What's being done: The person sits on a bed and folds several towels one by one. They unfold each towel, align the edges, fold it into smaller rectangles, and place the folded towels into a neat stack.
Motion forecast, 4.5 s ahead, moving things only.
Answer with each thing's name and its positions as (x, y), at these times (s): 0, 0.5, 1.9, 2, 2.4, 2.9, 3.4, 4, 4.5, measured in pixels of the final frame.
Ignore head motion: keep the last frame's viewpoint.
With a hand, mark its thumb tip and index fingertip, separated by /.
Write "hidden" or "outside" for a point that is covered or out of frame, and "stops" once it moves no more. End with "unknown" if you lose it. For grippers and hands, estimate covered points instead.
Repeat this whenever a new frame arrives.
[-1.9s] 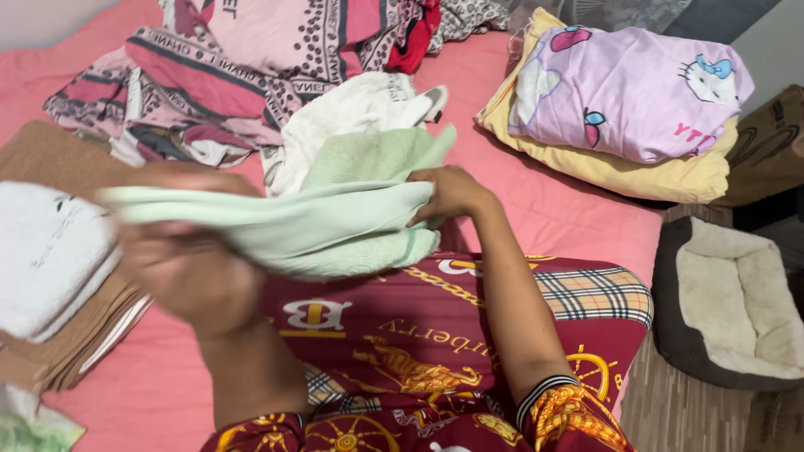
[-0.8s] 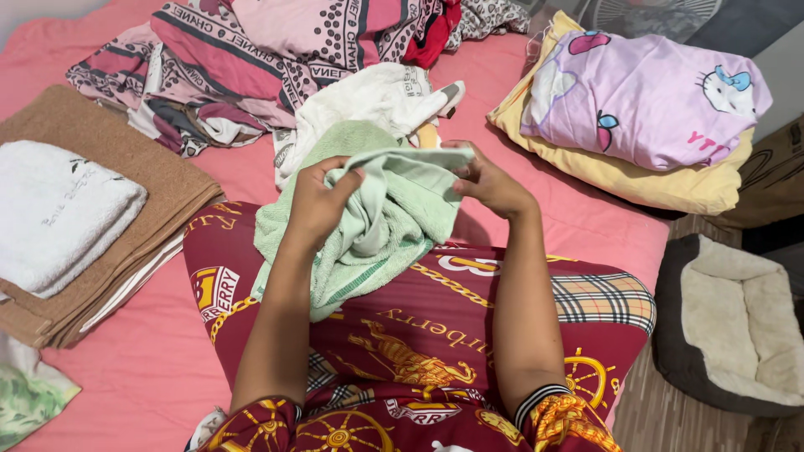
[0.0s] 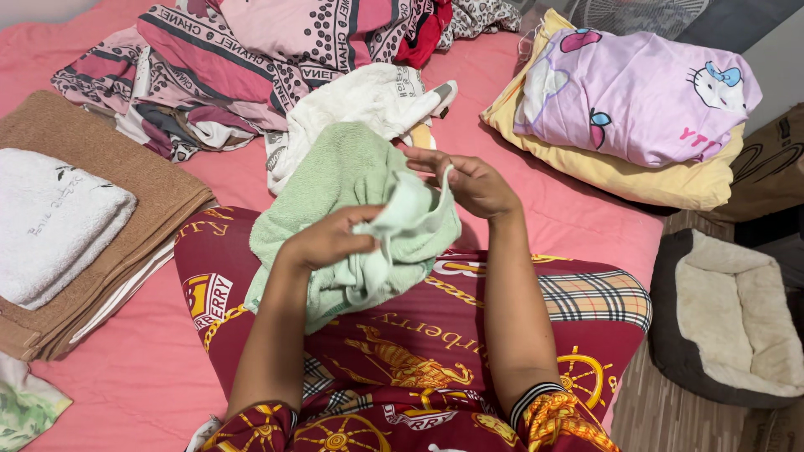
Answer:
light green striped towel: (352, 220) (348, 227) (392, 148) (402, 153) (414, 251) (444, 278) (451, 276) (446, 285) (441, 290)
left hand: (376, 245)/(401, 220) (377, 263)/(412, 227) (105, 41)/(87, 11) (114, 32)/(93, 6) (268, 106)/(257, 86) (503, 142)/(492, 114) (512, 168)/(526, 108) (488, 176)/(502, 146) (483, 189)/(512, 131)
right hand: (451, 178)/(442, 189) (431, 192)/(428, 198) (793, 152)/outside (786, 146)/(795, 147) (698, 45)/(701, 20) (618, 91)/(613, 40) (587, 109)/(583, 52) (539, 163)/(529, 162) (524, 179)/(522, 177)

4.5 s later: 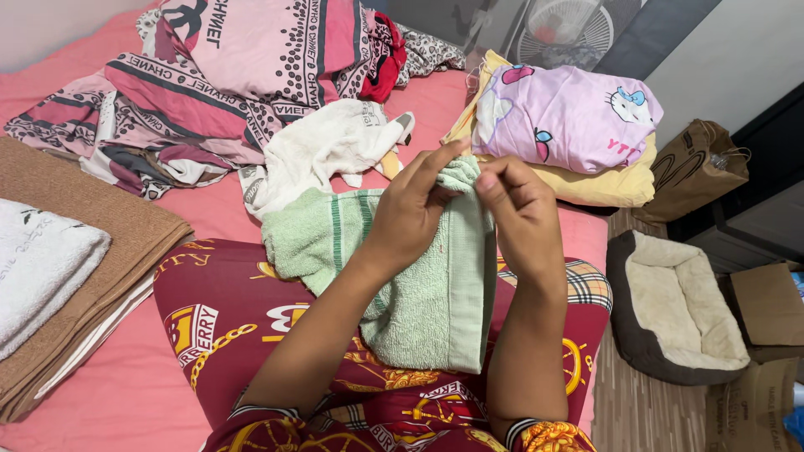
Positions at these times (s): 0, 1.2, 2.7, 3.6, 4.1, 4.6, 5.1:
light green striped towel: (415, 282) (443, 11) (532, 200) (397, 199) (385, 195) (401, 228) (426, 192)
left hand: (443, 193)/(461, 140) (359, 32)/outside (416, 197)/(413, 176) (318, 230)/(324, 171) (294, 181)/(293, 144) (347, 160)/(359, 160) (284, 132)/(288, 128)
right hand: (475, 180)/(474, 179) (681, 56)/(732, 19) (719, 168)/(767, 158) (437, 192)/(435, 191) (409, 195)/(430, 181) (413, 207)/(431, 207) (592, 173)/(583, 181)

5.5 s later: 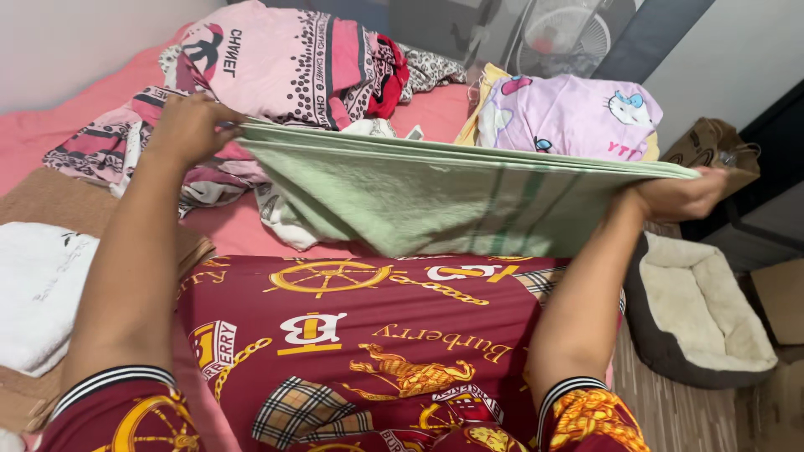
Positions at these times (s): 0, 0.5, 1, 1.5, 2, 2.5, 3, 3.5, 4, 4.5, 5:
light green striped towel: (452, 195) (464, 244) (456, 221) (421, 154) (418, 249) (425, 230) (434, 234) (429, 234) (438, 203) (439, 180) (428, 204)
left hand: (236, 134)/(242, 120) (275, 236)/(298, 229) (273, 182)/(266, 179) (167, 135)/(160, 119) (308, 177)/(311, 166) (400, 185)/(425, 179) (425, 169)/(420, 144) (417, 156)/(417, 159) (432, 138)/(414, 90) (400, 219)/(402, 195) (379, 248)/(370, 240)
right hand: (715, 173)/(685, 175) (727, 231)/(702, 236) (702, 195)/(681, 203) (724, 186)/(691, 187) (586, 172)/(545, 183) (504, 135)/(453, 143) (489, 148)/(451, 153) (476, 148)/(449, 158) (469, 46)/(439, 85) (516, 61)/(484, 91) (495, 126)/(477, 133)

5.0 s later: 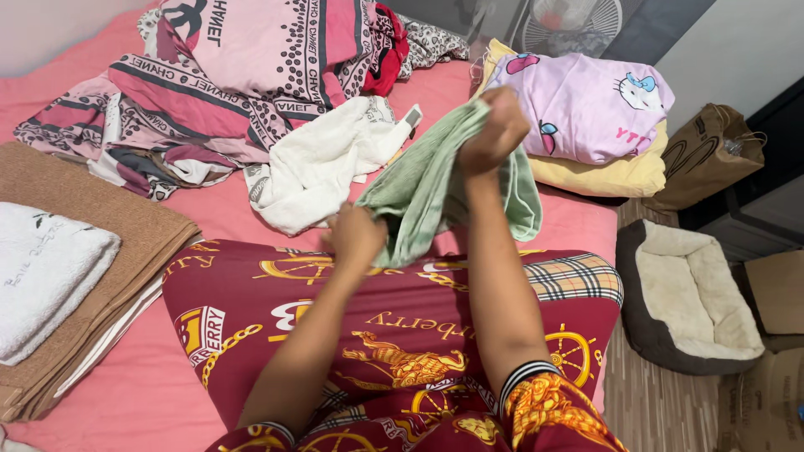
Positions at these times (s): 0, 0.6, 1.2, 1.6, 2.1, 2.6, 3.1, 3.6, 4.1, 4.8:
light green striped towel: (433, 182) (430, 196) (430, 178) (438, 68) (389, 196) (396, 199) (402, 223) (389, 211) (400, 217) (396, 214)
left hand: (381, 226)/(372, 218) (368, 221)/(363, 226) (349, 170)/(350, 180) (337, 65)/(331, 29) (328, 233)/(342, 205) (357, 259)/(348, 239) (425, 170)/(429, 169) (462, 170)/(465, 161) (393, 155)/(382, 154) (350, 137)/(348, 145)
right hand: (508, 102)/(488, 110) (492, 128)/(484, 127) (517, 111)/(506, 120) (567, 97)/(551, 96) (429, 243)/(439, 218) (450, 265)/(448, 247) (428, 274)/(428, 258) (438, 254)/(430, 256) (465, 169)/(468, 178) (466, 165)/(467, 177)

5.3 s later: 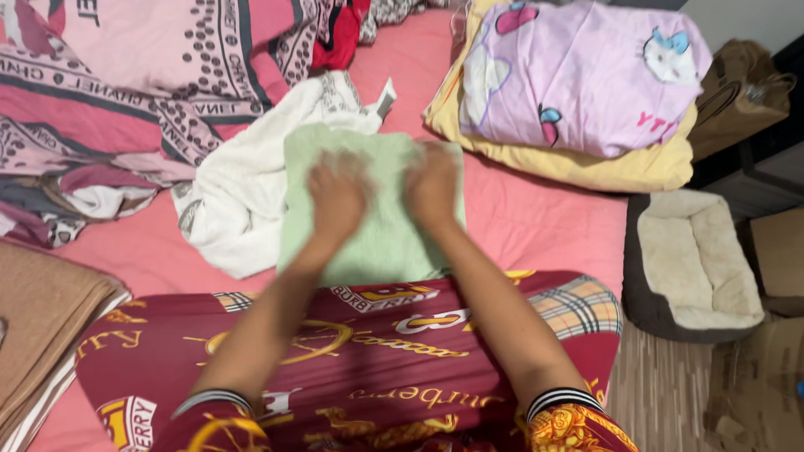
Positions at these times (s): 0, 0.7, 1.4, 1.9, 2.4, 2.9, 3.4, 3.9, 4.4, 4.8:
light green striped towel: (377, 207) (367, 208) (367, 208) (368, 204) (355, 191) outside outside outside outside outside
left hand: (354, 173)/(344, 148) (367, 251)/(344, 209) (361, 178)/(345, 141) (324, 196)/(276, 169) (325, 240)/(289, 195) outside outside unknown
right hand: (413, 170)/(425, 146) (377, 227)/(400, 195) (379, 170)/(391, 145) (422, 180)/(463, 179) (404, 155)/(392, 140) outside outside outside outside outside

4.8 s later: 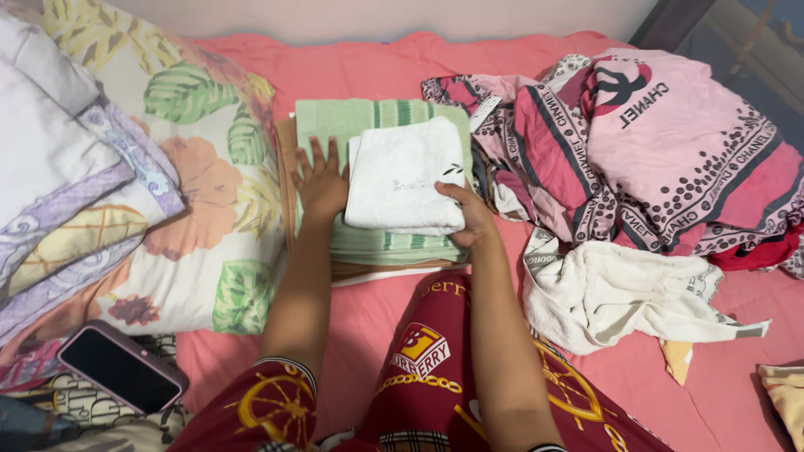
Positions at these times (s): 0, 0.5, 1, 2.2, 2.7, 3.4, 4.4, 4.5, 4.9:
light green striped towel: (371, 182) (372, 185) (363, 178) (362, 205) stops
small white embroidered towel: (406, 176) (407, 173) (406, 158) (385, 177) (363, 181) (401, 211) stops
white towel with gray printed borders: (616, 293) (616, 293) (616, 293) (616, 293) (616, 293) (610, 297) (781, 332) (718, 358) (647, 341)
left hand: (351, 164)/(332, 139) (348, 172)/(291, 169) (315, 157)/(284, 139) (365, 194)/(340, 186) (372, 218)/(355, 190) (597, 375)/(602, 367) (621, 236)/(615, 213) (570, 254)/(562, 234) (477, 236)/(505, 231)
right hand: (441, 187)/(433, 177) (462, 195)/(472, 188) (473, 174)/(479, 162) (416, 198)/(439, 173) (403, 218)/(410, 194) (626, 341)/(626, 346) outside outside outside

